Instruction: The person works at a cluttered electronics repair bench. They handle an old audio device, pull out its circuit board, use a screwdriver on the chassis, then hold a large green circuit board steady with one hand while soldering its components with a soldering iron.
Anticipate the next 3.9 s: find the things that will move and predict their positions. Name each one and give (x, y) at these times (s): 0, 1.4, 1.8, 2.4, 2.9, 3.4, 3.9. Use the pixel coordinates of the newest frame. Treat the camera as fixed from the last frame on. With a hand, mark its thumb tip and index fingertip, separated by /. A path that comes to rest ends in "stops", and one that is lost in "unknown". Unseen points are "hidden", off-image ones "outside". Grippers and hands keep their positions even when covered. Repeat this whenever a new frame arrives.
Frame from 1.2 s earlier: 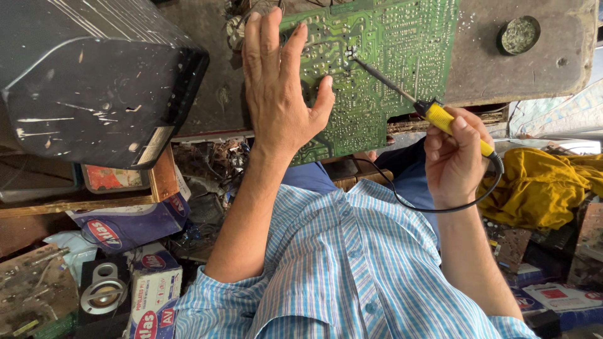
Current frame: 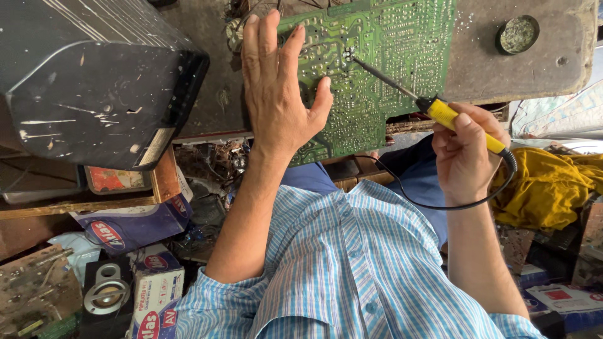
yellow soldering iron: (439, 111) (505, 98) (544, 67) (531, 61) (532, 66) (527, 71) (516, 63)
right hand: (467, 118)/(456, 110) (528, 109)/(516, 102) (565, 77)/(566, 61) (551, 73)/(549, 57) (554, 77)/(552, 58) (549, 80)/(547, 66) (535, 69)/(533, 57)

